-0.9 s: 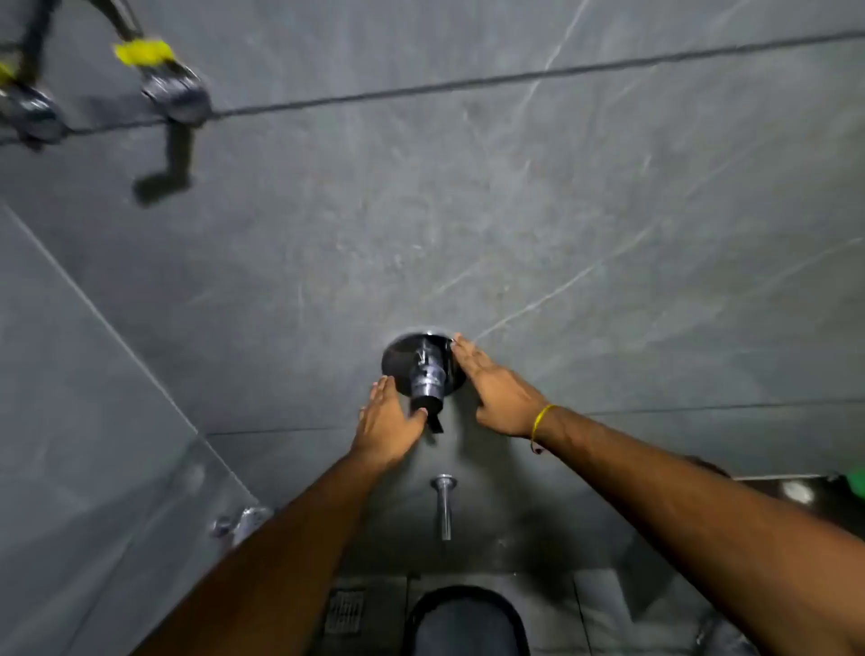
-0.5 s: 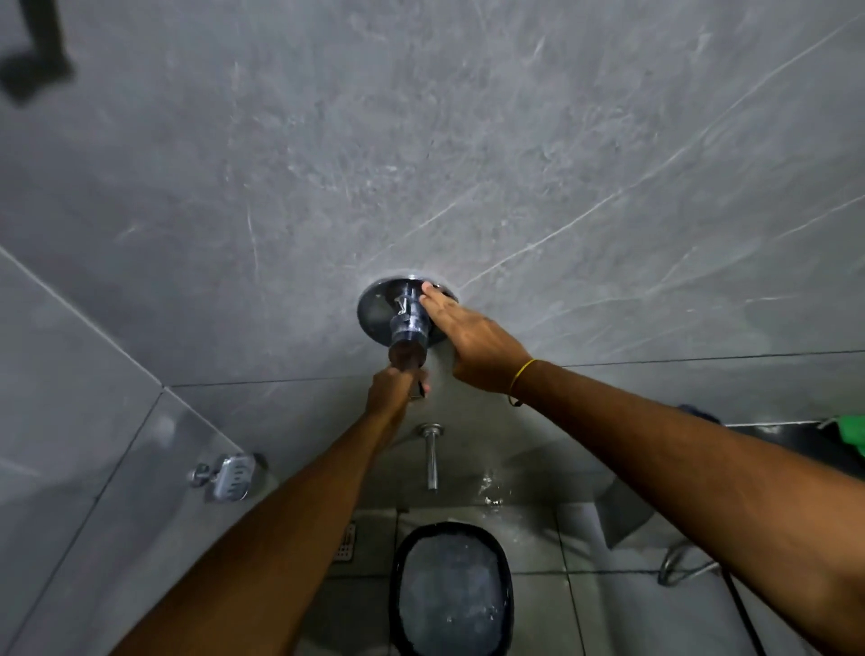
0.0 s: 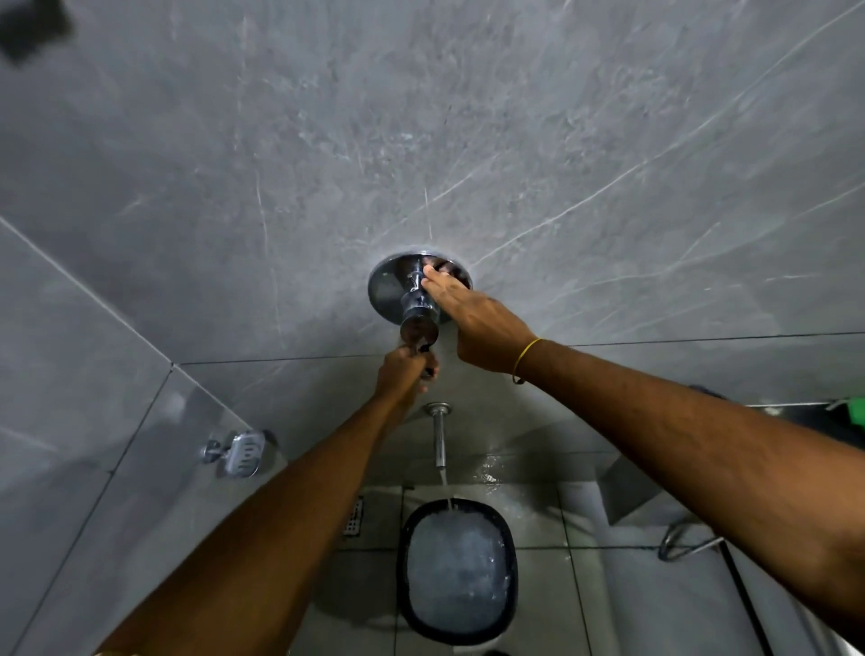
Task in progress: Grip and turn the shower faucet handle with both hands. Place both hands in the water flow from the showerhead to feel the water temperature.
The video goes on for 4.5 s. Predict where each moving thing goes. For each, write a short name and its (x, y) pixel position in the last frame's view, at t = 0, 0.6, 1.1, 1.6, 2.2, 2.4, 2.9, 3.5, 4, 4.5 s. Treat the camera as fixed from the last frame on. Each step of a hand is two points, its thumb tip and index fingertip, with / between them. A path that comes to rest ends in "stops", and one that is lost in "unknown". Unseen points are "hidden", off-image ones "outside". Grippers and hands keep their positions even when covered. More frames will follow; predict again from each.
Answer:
chrome shower faucet handle: (420, 329) (420, 327) (419, 330) (416, 329) (418, 332) (419, 332) (401, 367) stops
left hand: (426, 356)/(434, 357) (433, 355)/(438, 358) (431, 363)/(434, 363) (432, 369)/(435, 365) (426, 393)/(425, 382) (392, 447)/(383, 416) (281, 384)/(272, 327) unknown
right hand: (473, 333)/(432, 280) (483, 333)/(430, 283) (486, 332)/(432, 290) (421, 287)/(417, 282) (420, 280)/(429, 282) (442, 289)/(454, 286) (472, 327)/(468, 307) unknown

